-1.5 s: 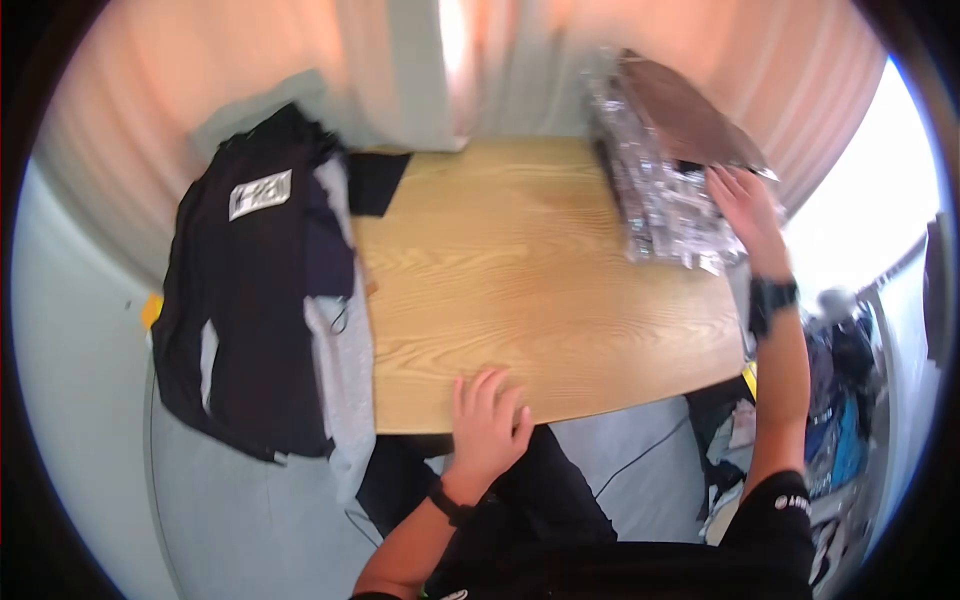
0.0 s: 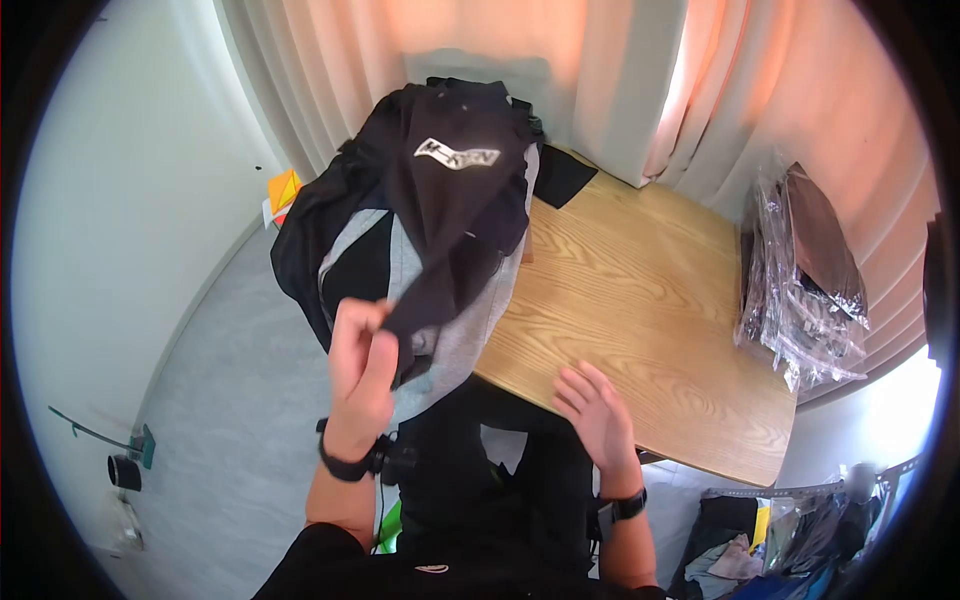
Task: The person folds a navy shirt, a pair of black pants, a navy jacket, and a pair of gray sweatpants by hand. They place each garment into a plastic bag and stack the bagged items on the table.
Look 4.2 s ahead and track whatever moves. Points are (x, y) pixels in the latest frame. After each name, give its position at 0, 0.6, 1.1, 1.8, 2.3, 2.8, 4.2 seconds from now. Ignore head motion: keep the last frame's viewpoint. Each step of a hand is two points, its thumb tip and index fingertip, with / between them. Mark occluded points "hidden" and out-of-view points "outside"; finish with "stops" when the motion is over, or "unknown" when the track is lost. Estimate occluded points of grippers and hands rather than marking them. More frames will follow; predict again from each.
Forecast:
black pants with M-REN patch: (427, 210) (472, 333) (571, 356) (574, 355) (622, 360) (618, 429) (537, 294)
left hand: (384, 334)/(392, 329) (333, 462)/(351, 468) (431, 362)/(412, 336) (434, 386)/(420, 377) (373, 368)/(365, 337) (313, 382)/(318, 365) (299, 262)/(301, 243)
right hand: (609, 383)/(586, 365) (642, 292)/(631, 284) (724, 414)/(759, 396) (651, 278)/(666, 259) (827, 339)/(866, 358) (859, 455)/(878, 446) (678, 255)/(686, 237)

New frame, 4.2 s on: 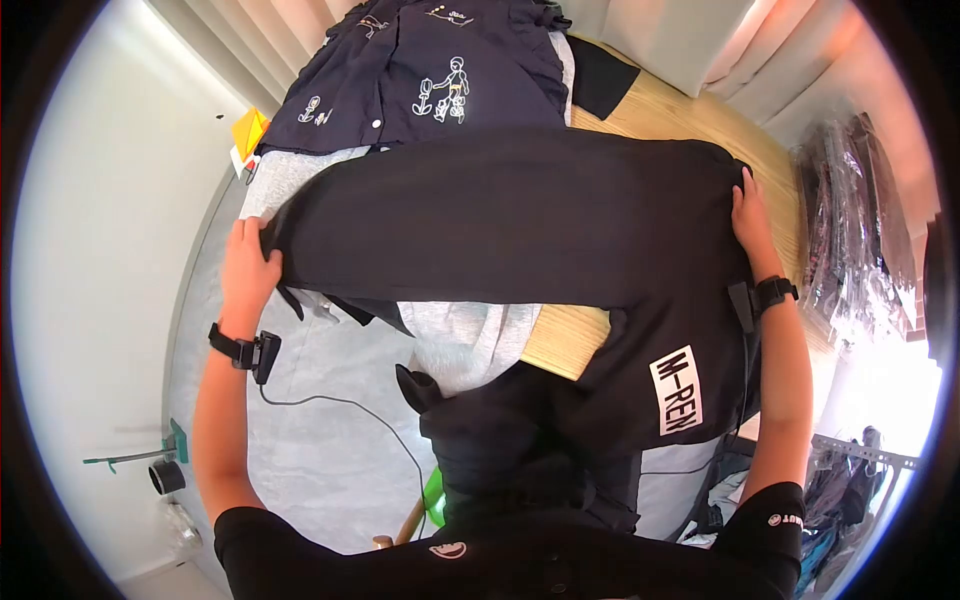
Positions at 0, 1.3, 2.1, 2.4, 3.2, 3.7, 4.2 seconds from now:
black pants with M-REN patch: (585, 240) (642, 305) (634, 306) (632, 332) (620, 373) (535, 302) (503, 215)
left hand: (268, 244)/(265, 219) (395, 409)/(394, 386) (428, 426)/(420, 400) (324, 447)/(324, 437) (231, 461)/(213, 456) (143, 368)/(141, 360) (241, 247)/(240, 253)
right hand: (738, 185)/(746, 165) (781, 393)/(788, 353) (786, 367)/(790, 338) (803, 360)/(810, 338) (823, 343)/(849, 337) (840, 190)/(837, 175) (746, 195)/(768, 181)

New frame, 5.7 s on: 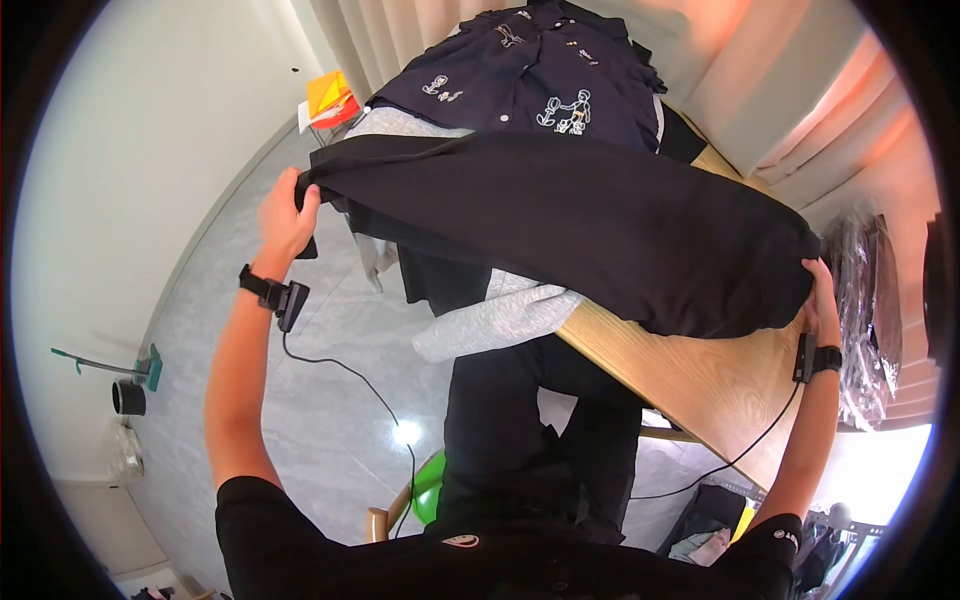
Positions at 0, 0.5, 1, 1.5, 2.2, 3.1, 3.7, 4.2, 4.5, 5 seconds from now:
black pants with M-REN patch: (578, 217) (582, 226) (572, 230) (569, 248) (591, 316) (614, 333) (618, 335) (634, 351) (681, 364) (662, 369)
left hand: (317, 184)/(305, 181) (233, 246)/(242, 241) (287, 153)/(293, 147) (329, 168)/(346, 183) (361, 134)/(358, 138) (372, 163)/(357, 168) (385, 211)/(399, 234) (378, 202)/(395, 189) (413, 181)/(433, 155) (617, 385)/(664, 347)
right hand: (808, 252)/(799, 247) (839, 282)/(824, 275) (792, 232)/(785, 234) (763, 273)/(777, 276) (811, 422)/(826, 419) (803, 416)/(813, 421) (771, 493)/(777, 486) (714, 482)/(711, 467) (716, 482)/(716, 463) (779, 496)/(776, 483)

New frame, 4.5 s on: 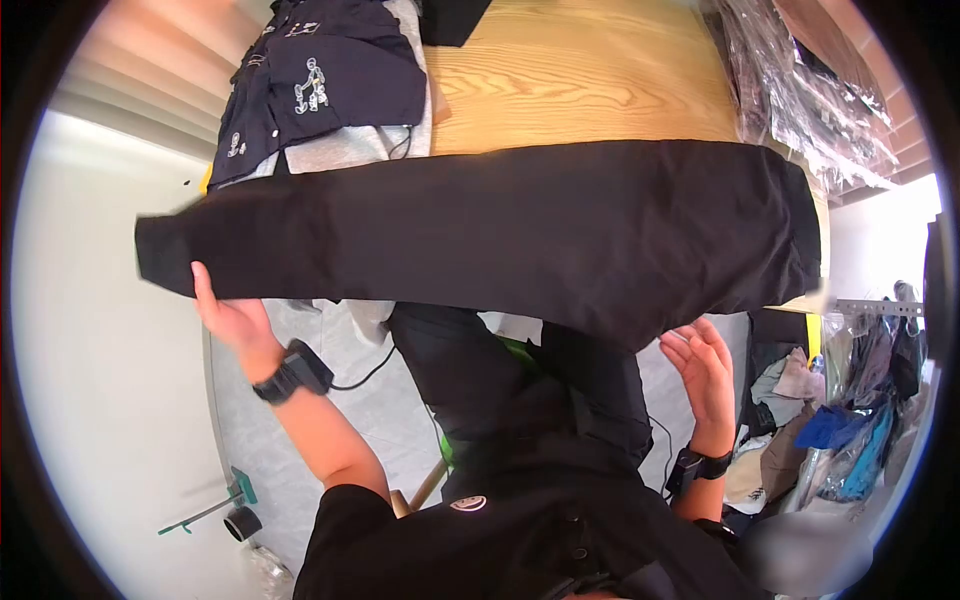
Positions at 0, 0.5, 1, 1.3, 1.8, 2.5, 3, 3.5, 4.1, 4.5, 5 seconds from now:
black pants with M-REN patch: (533, 232) (597, 230) (595, 226) (592, 231) (592, 232) (597, 232) (644, 236) (720, 265) (609, 228) (600, 230) (586, 173)
left hand: (198, 266)/(205, 235) (491, 289)/(507, 224) (538, 267)/(526, 206) (558, 257)/(549, 224) (580, 244)/(585, 222) (579, 286)/(582, 232) (630, 306)/(631, 239) (580, 264)/(572, 210) (518, 199)/(486, 160) (492, 200)/(478, 171) (555, 343)/(558, 315)
right hand: (699, 338)/(691, 313) (809, 318)/(800, 300) (804, 298)/(803, 305) (805, 294)/(805, 289) (797, 287)/(793, 263) (799, 274)/(789, 250) (846, 295)/(835, 271) (877, 320)/(876, 298) (624, 350)/(636, 309) (711, 289)/(714, 272) (855, 356)/(885, 356)

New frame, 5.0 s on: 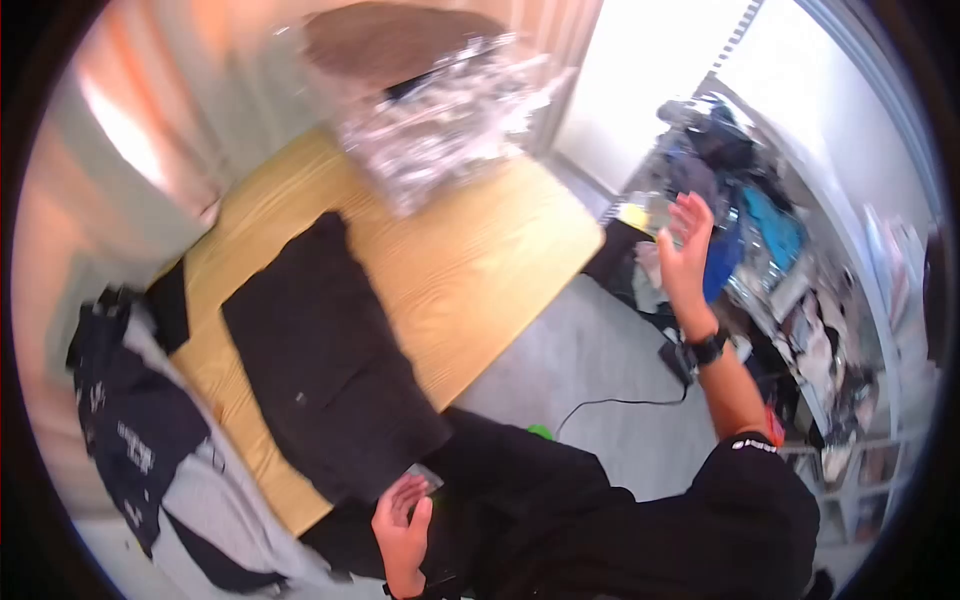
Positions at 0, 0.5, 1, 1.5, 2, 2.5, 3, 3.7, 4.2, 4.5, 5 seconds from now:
black pants with M-REN patch: (330, 367) (330, 367) (330, 367) (330, 367) (330, 367) (345, 375) (405, 416) (520, 402) (513, 398) (518, 417) (567, 434)
clear plastic bag: hidden (801, 146) (822, 174) (619, 336) (276, 438) (276, 335) (276, 335) (305, 286) (231, 237) (126, 371) (296, 371)
left hand: (430, 497)/(414, 477) (484, 459)/(478, 440) (487, 458)/(481, 441) (502, 577)/(458, 471) (279, 548)/(265, 504) (319, 466)/(293, 439) (512, 527)/(476, 467) (410, 271)/(386, 258) (155, 347)/(159, 322) (181, 488)/(177, 484) (339, 477)/(337, 468)
right hand: (668, 230)/(692, 194) (790, 140)/(797, 130) (828, 187)/(830, 185) (545, 527)/(556, 523) (395, 530)/(364, 542) (395, 379)/(389, 336) (467, 508)/(439, 471) (597, 458)/(571, 433) (590, 445)/(562, 424) (588, 462)/(557, 435) (629, 486)/(596, 452)

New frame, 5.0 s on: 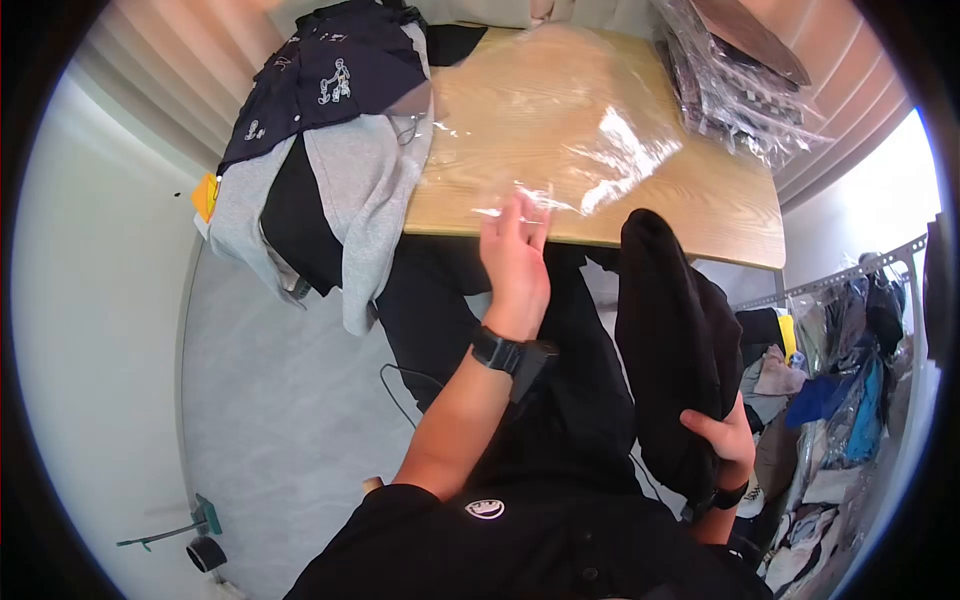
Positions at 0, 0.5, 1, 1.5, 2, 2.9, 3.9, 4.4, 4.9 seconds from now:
black pants with M-REN patch: (675, 345) (688, 341) (704, 345) (712, 336) (660, 308) (632, 316) (623, 318) (621, 315) (614, 288)
clear plastic bag: (547, 127) (551, 154) (505, 177) (565, 141) (572, 113) (581, 130) (569, 133) (579, 138) (591, 149)
left hand: (512, 202)/(513, 199) (487, 213)/(483, 212) (574, 233)/(558, 232) (583, 229)/(589, 215) (567, 184)/(568, 178) (549, 200)/(552, 190) (539, 208)/(550, 196) (543, 187)/(553, 178) (576, 191)/(592, 183)
right hand: (686, 422)/(689, 369) (697, 414)/(705, 362) (711, 415)/(722, 363) (715, 419)/(728, 363) (679, 392)/(679, 350) (663, 401)/(658, 370) (655, 404)/(649, 371) (657, 402)/(651, 369) (649, 372)/(646, 329)

